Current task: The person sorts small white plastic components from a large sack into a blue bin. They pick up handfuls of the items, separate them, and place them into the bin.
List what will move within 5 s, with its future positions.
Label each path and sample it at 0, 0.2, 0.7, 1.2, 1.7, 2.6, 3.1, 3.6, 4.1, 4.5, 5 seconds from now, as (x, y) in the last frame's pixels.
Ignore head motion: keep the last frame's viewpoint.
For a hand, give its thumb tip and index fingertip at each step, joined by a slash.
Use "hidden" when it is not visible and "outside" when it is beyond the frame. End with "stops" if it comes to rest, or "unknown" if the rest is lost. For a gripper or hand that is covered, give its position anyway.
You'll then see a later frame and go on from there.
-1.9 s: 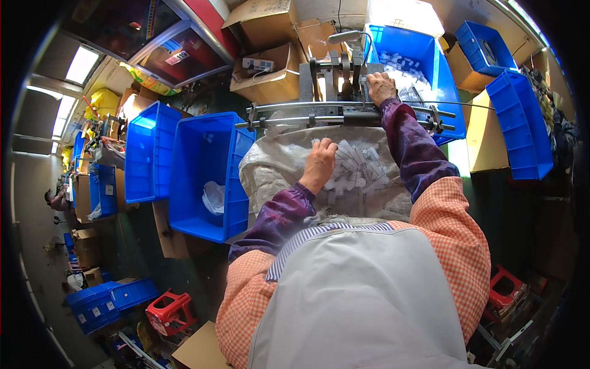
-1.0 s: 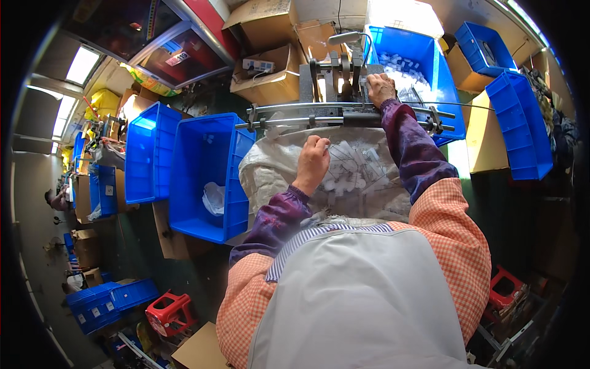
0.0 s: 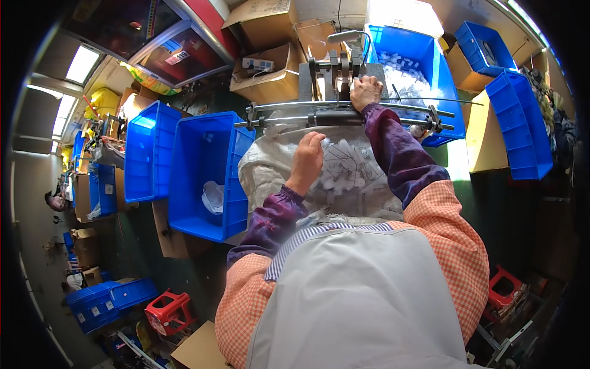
white plastic piece with wire: (353, 84) (355, 84) (395, 75) hidden hidden hidden hidden hidden hidden hidden hidden
white plastic piece with wire: (324, 141) (320, 141) (332, 137) (368, 93) (366, 81) (350, 83) (380, 85) hidden hidden hidden hidden
white plastic piece with wire: hidden hidden hidden hidden (315, 145) (314, 145) (321, 148) (350, 137) (366, 81) (365, 81) (369, 84)
left hand: (320, 145)/(323, 136) (315, 142)/(318, 134) (328, 139)/(331, 132) (337, 147)/(331, 131) (322, 164)/(318, 153) (312, 158)/(316, 152) (314, 148)/(320, 141) (343, 134)/(345, 126) (321, 163)/(323, 157) (316, 160)/(320, 153) (311, 151)/(315, 142)
right hand: (354, 87)/(358, 83) (356, 87)/(360, 84) (401, 76)/(405, 70) (368, 96)/(365, 90) (365, 83)/(366, 79) (351, 88)/(355, 83) (380, 87)/(383, 82) (353, 135)/(346, 129) (370, 84)/(368, 80) (365, 81)/(364, 78) (370, 89)/(373, 83)

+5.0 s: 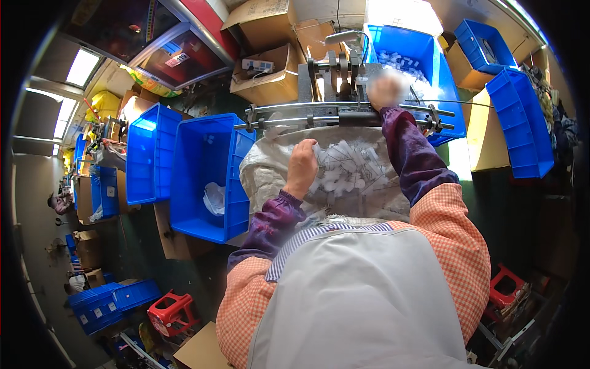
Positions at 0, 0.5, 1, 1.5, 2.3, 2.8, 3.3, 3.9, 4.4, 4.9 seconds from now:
white plastic piece with wire: (316, 148) (313, 146) (329, 142) (365, 87) (366, 82) (351, 84) (376, 84) hidden hidden hidden
white plastic piece with wire: hidden hidden hidden hidden hidden (313, 142) (302, 148) (346, 128) (366, 81) (367, 81)
left hand: (311, 152)/(315, 143) (306, 148)/(309, 140) (328, 145)/(330, 137) (336, 150)/(331, 134) (320, 154)/(315, 143) (318, 146)/(312, 140) (305, 144)/(305, 138) (341, 135)/(337, 121) (315, 169)/(316, 161) (313, 162)/(315, 159)
right hand: (370, 89)/(373, 83) (361, 88)/(364, 83) (402, 75)/(408, 63) (367, 92)/(367, 87) (372, 85)/(374, 80) (352, 89)/(356, 84) (377, 86)/(378, 80) (354, 127)/(346, 119) (367, 84)/(367, 81) (371, 85)/(374, 78)

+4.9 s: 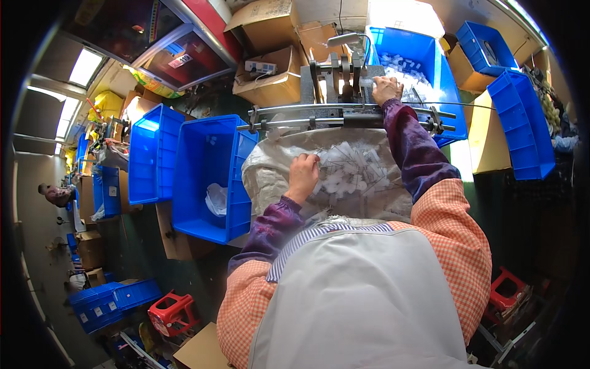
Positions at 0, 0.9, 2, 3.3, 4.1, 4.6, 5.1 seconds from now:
white plastic piece with wire: (318, 159) (301, 150) (368, 84) (365, 83) (359, 88) (375, 86) hidden
white plastic piece with wire: hidden hidden hidden (311, 163) (304, 154) (293, 153) (340, 138)
left hand: (315, 164)/(317, 160) (299, 153)/(299, 144) (317, 174)/(315, 165) (315, 170)/(312, 164) (314, 163)/(312, 161) (292, 157)/(294, 149) (337, 143)/(338, 132)
right hand: (373, 87)/(375, 80) (373, 90)/(375, 85) (369, 86)/(370, 82) (364, 84)/(367, 80) (359, 91)/(362, 86) (374, 89)/(375, 84) (369, 115)/(363, 100)

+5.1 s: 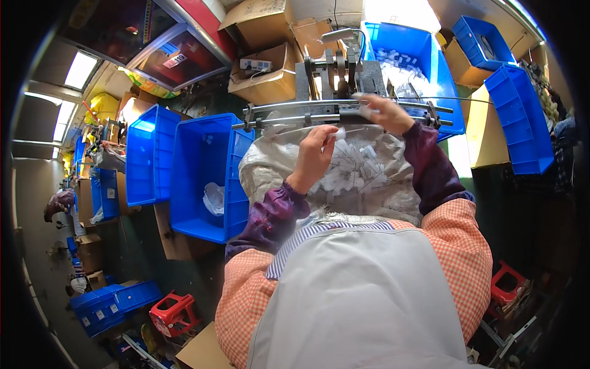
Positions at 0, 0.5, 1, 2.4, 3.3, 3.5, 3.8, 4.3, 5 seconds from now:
white plastic piece with wire: (338, 134) (372, 86) (368, 79) (365, 79) (349, 81) (356, 83) (377, 82) hidden hidden
white plastic piece with wire: hidden hidden (290, 148) (292, 149) (308, 149) (310, 150) (317, 146) (337, 127) (366, 79)
left hand: (335, 139)/(336, 128) (311, 172)/(306, 156) (306, 159)/(304, 150) (299, 156)/(294, 149) (309, 154)/(310, 146) (310, 153)/(313, 145) (319, 150)/(320, 142) (334, 145)/(335, 134) (299, 149)/(296, 141)
right hand: (367, 110)/(361, 96) (372, 86)/(373, 83) (368, 81)/(370, 77) (365, 79)/(367, 76) (351, 86)/(355, 80) (358, 86)/(361, 80) (380, 83)/(380, 79) (350, 133)/(340, 122) (367, 81)/(366, 78)

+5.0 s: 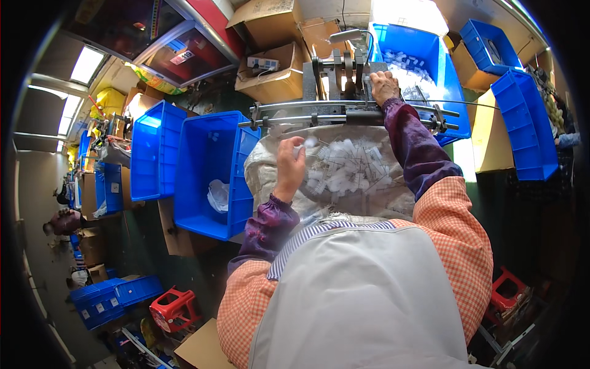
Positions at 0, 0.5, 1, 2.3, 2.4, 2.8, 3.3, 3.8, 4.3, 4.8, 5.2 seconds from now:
white plastic piece with wire: (371, 80) (370, 79) (370, 79) (391, 78) hidden hidden hidden hidden hidden hidden hidden
white plastic piece with wire: (299, 149) (302, 156) (305, 155) (322, 151) (331, 151) (347, 149) (364, 124) (372, 79) (370, 79) (368, 80) (376, 86)
white plastic piece with wire: hidden hidden hidden hidden hidden (330, 152) (338, 175) stops
left hand: (303, 150)/(301, 142) (304, 161)/(305, 151) (308, 158)/(304, 149) (311, 154)/(314, 147) (315, 152)/(317, 145) (325, 148)/(328, 141) (335, 165)/(340, 161) (336, 167)/(339, 163) (334, 168)/(336, 163) stops
right hand: (372, 82)/(372, 79) (371, 82)/(371, 79) (370, 81)/(372, 77) (392, 81)/(393, 76) (407, 78)/(411, 69) (360, 157)/(351, 141) (366, 134)/(358, 125) (373, 83)/(371, 79) (370, 81)/(371, 78) (368, 81)/(369, 77) (375, 88)/(380, 82)

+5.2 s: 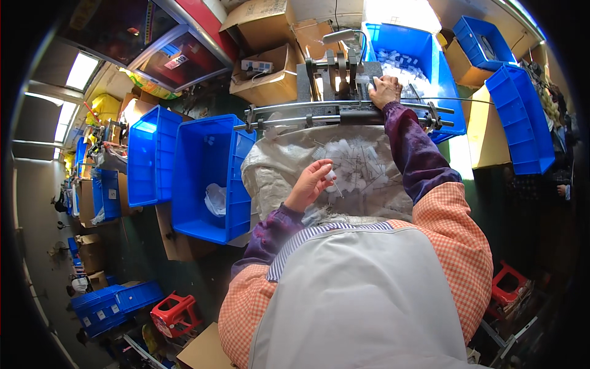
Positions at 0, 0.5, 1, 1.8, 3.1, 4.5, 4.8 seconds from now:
white plastic piece with wire: (371, 86) (354, 84) (389, 73) hidden hidden hidden hidden
white plastic piece with wire: (330, 174) (329, 166) (329, 149) (364, 81) (364, 79) (349, 82) (368, 85)
left hand: (327, 166)/(330, 162) (324, 161)/(329, 155) (326, 150)/(327, 142) (337, 165)/(333, 144) (319, 161)/(318, 145) (308, 150)/(309, 143) (312, 150)/(312, 143)
right hand: (370, 88)/(375, 82) (355, 88)/(358, 82) (392, 76)/(392, 71) (366, 82)/(365, 79) (364, 81)/(366, 78) (351, 87)/(354, 82) (368, 87)/(370, 82)

